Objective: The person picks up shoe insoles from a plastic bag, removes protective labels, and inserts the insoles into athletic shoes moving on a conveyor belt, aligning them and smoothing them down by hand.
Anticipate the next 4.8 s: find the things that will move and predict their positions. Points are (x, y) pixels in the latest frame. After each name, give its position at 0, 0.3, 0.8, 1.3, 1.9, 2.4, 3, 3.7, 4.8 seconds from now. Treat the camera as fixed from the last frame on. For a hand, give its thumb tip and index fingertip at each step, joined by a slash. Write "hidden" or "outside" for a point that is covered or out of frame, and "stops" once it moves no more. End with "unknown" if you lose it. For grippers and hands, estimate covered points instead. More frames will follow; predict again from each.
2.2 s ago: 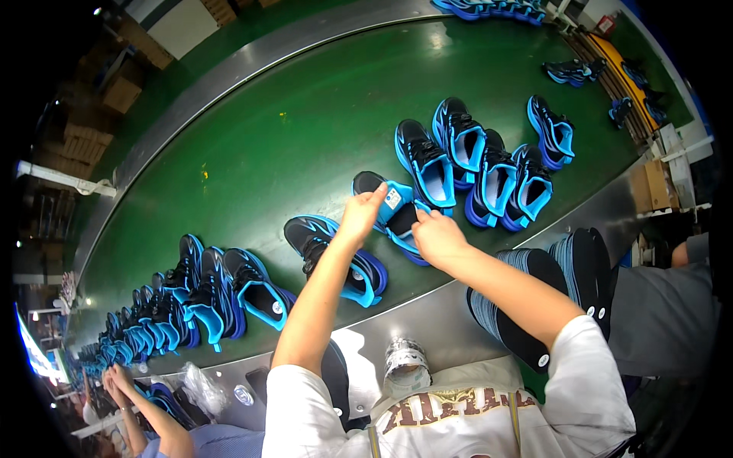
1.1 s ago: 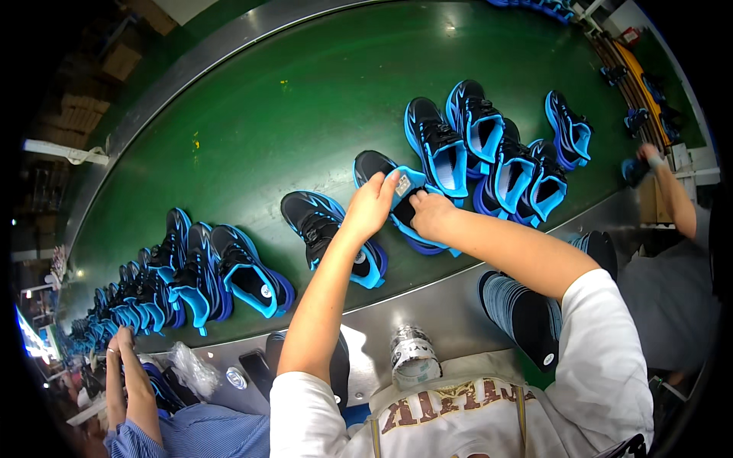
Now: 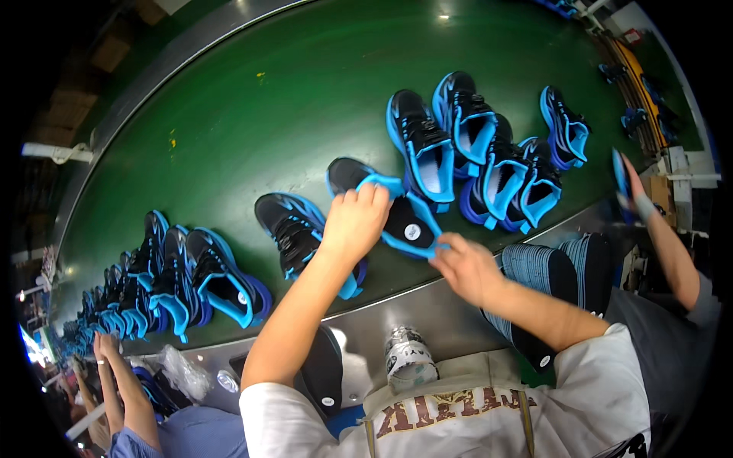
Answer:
black and blue sneaker: (384, 208) (391, 208) (399, 210) (390, 214) (401, 210) stops
black and blue sneaker: (420, 147) (420, 147) (420, 147) (420, 147) (420, 147) (422, 152) (463, 186) (455, 186) (444, 186)
black and blue sneaker: (464, 120) (464, 120) (464, 120) (464, 120) (499, 144) stops
black and blue sneaker: (495, 172) (495, 172) (495, 172) (508, 134) (519, 135) (527, 143) stops
black and blue sneaker: (535, 183) (535, 183) (532, 169) (546, 123) stops
black insole with blue underside: hidden hidden hidden hidden (570, 284) (576, 282) (559, 244) (490, 195) (506, 203)
left hand: (388, 208)/(377, 200) (381, 215)/(368, 194) (378, 197)/(373, 173) (373, 198)/(367, 191) (403, 201)/(401, 198) (424, 155)/(407, 139) (471, 159)/(443, 173) (463, 159)/(446, 176) (461, 181)/(448, 167)
right hand: (435, 266)/(441, 259) (436, 287)/(435, 270) (502, 187)/(514, 186) (496, 157)/(488, 136) (539, 187)/(541, 164) (571, 316)/(585, 290) (553, 234)/(551, 233) (488, 218)/(490, 212) (483, 231)/(491, 223)

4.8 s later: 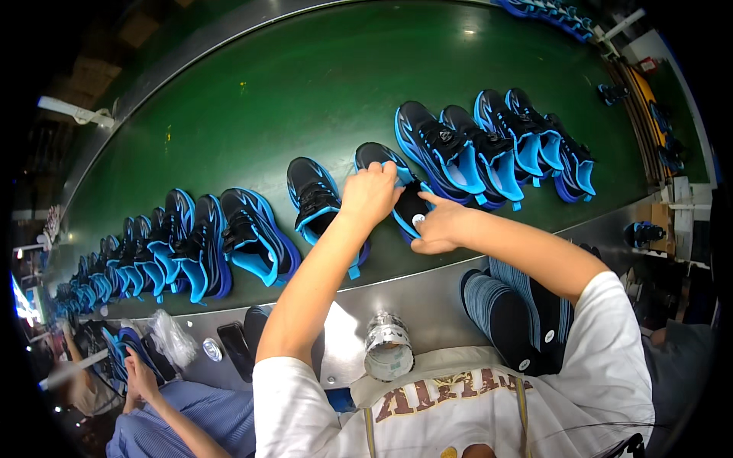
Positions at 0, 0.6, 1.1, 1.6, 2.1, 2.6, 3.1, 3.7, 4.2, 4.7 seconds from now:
black and blue sneaker: (395, 192) (402, 207) (378, 189) stops
black and blue sneaker: (438, 151) (438, 151) (438, 151) (448, 154) (453, 182) (448, 182) (444, 180) (457, 184) (452, 182) (445, 169)
black insole with blue underside: (411, 210) (426, 200) stops
black insole with blue underside: hidden hidden hidden (557, 328) (504, 197) (484, 189) (465, 183) (469, 181) (491, 178) (491, 178)
left hand: (402, 188)/(389, 174) (397, 220)/(392, 217) (418, 141)/(412, 159) (457, 145)/(444, 122) (451, 156)/(435, 168) (450, 153)/(435, 157) (455, 154)/(445, 159) (443, 152)/(427, 141) (447, 177)/(447, 169) (435, 159)/(440, 155)
right hand: (422, 239)/(436, 233) (437, 273)/(431, 259) (489, 302)/(490, 280) (525, 357)/(543, 340) (486, 213)/(487, 211) (475, 217)/(475, 202) (456, 200)/(457, 199) (468, 210)/(466, 205) (488, 233)/(492, 226) (482, 234)/(481, 221)

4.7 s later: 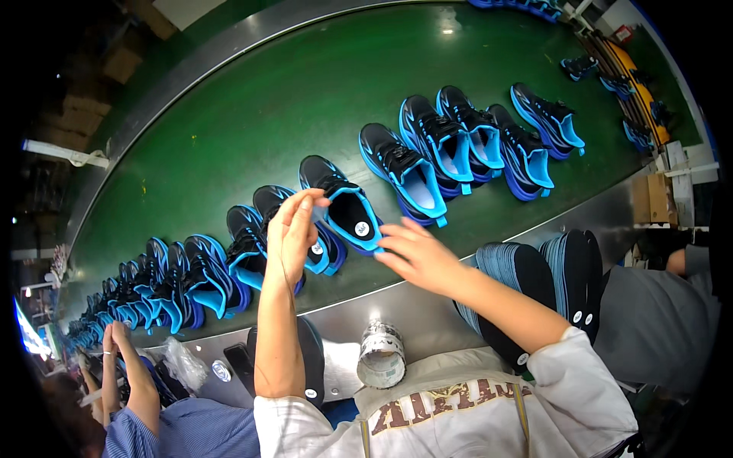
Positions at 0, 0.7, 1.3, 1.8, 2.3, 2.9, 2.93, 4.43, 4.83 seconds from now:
black and blue sneaker: (402, 173) (399, 173) (411, 194) (408, 193) (412, 195) (407, 192) (406, 191) (414, 194) (414, 194)
black insole with blue underside: (534, 286) (561, 262) (423, 193) (424, 198) (419, 199) (427, 206) (427, 205) (433, 203) (433, 203)
left hand: (307, 200)/(320, 192) (416, 175)/(390, 166) (417, 164)/(397, 180) (412, 162)/(405, 182) (410, 164)/(405, 185) (415, 182)/(405, 175) (415, 184)/(405, 175) (458, 338)/(449, 327) (458, 334)/(457, 315)
right hand: (387, 259)/(387, 245) (567, 295)/(577, 272) (431, 211)/(434, 207) (442, 219)/(443, 217) (428, 214)/(429, 211) (432, 240)/(446, 229) (434, 238)/(443, 227) (570, 218)/(572, 205) (544, 332)/(559, 297)

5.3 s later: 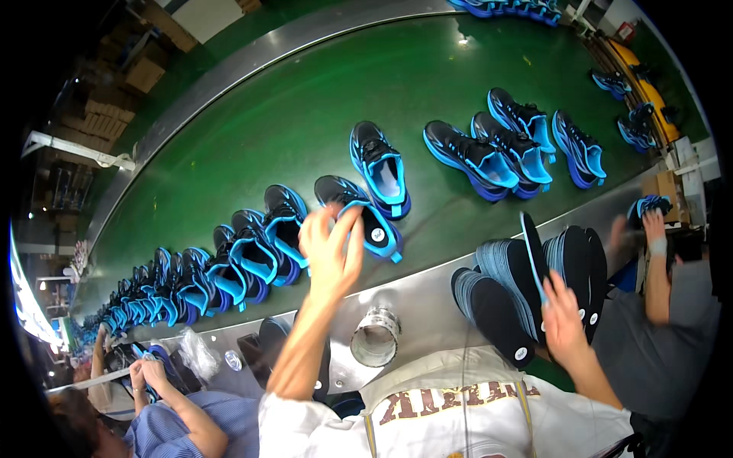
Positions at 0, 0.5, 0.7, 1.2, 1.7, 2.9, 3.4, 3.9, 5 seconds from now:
black and blue sneaker: (380, 168) (402, 182) (406, 189) (416, 194) (424, 196) (424, 195) (417, 196) stops
black insole with blue underside: (535, 259) (430, 182) (428, 188) (429, 197) stops
black insole with blue underside: hidden hidden hidden hidden hidden hidden (564, 260) (565, 267) (485, 175)
left hand: (362, 233)/(360, 210) (389, 150)/(377, 161) (397, 155)/(392, 170) (418, 171)/(408, 175) (420, 176)/(411, 178) (416, 183)/(413, 175) (410, 179)/(410, 173) (413, 162)/(406, 158) (468, 149)/(462, 157)
right hand: (540, 310)/(544, 283) (457, 205)/(463, 205) (452, 210)/(453, 209) (439, 214)/(443, 203) (434, 209)/(435, 208) (467, 244)/(466, 232) (470, 250)/(463, 238) (565, 307)/(575, 278) (496, 197)/(495, 190)

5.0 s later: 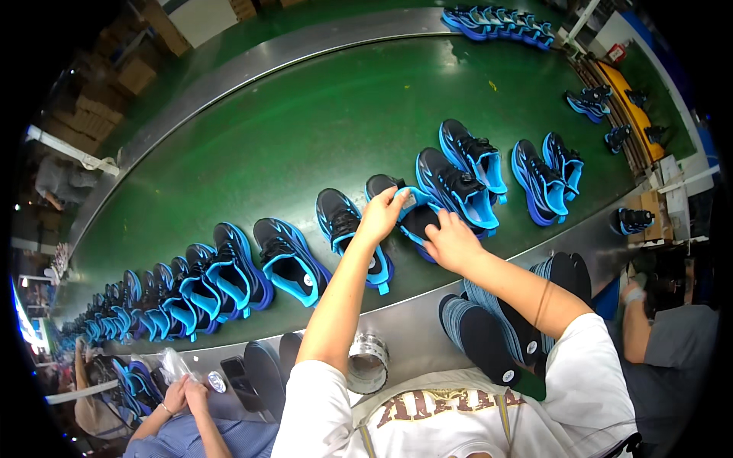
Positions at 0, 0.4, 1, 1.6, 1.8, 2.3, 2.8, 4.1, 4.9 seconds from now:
black insole with blue underside: hidden hidden hidden hidden hidden hidden (520, 320) (473, 192) (464, 196)
left hand: (407, 192)/(403, 199) (404, 191)/(402, 201) (406, 195)/(400, 205) (415, 213)/(407, 191) (413, 217)/(406, 200) (389, 203)/(388, 192) (372, 165)/(372, 177) (460, 167)/(450, 181) (462, 171)/(454, 184)
right hand: (436, 243)/(436, 234) (432, 238)/(433, 235) (428, 239)/(430, 236) (440, 265)/(443, 249) (450, 268)/(451, 249) (442, 265)/(439, 249) (505, 363)/(513, 338) (469, 213)/(470, 206) (467, 217)/(465, 216)

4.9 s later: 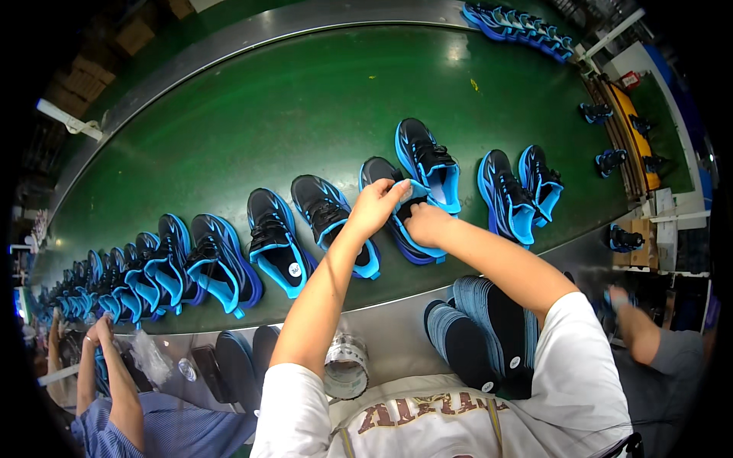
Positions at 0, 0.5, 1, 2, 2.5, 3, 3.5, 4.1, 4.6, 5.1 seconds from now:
black and blue sneaker: (428, 165) (428, 165) (428, 165) (428, 165) (428, 165) (428, 165) (428, 165) (429, 171) (448, 194) (445, 204)
black insole with blue underside: (408, 210) hidden hidden hidden (415, 205) (414, 227) stops
black insole with blue underside: hidden hidden hidden hidden hidden hidden (541, 300) (550, 300) (489, 226) (458, 207)
left hand: (406, 183)/(399, 194) (402, 178)/(399, 188) (421, 199)/(406, 186) (428, 207)/(414, 187) (404, 190)/(389, 184) (406, 210)/(403, 199) (382, 178)/(381, 184) (433, 168)/(420, 148) (453, 175)/(428, 184) (454, 182)/(429, 190)
right hand: (414, 231)/(414, 228) (418, 236)/(410, 225) (399, 227)/(392, 221) (396, 224)/(386, 215) (409, 238)/(406, 226) (434, 272)/(433, 255) (463, 278)/(462, 259) (552, 330)/(560, 314) (479, 245)/(483, 249) (461, 225)/(459, 222)

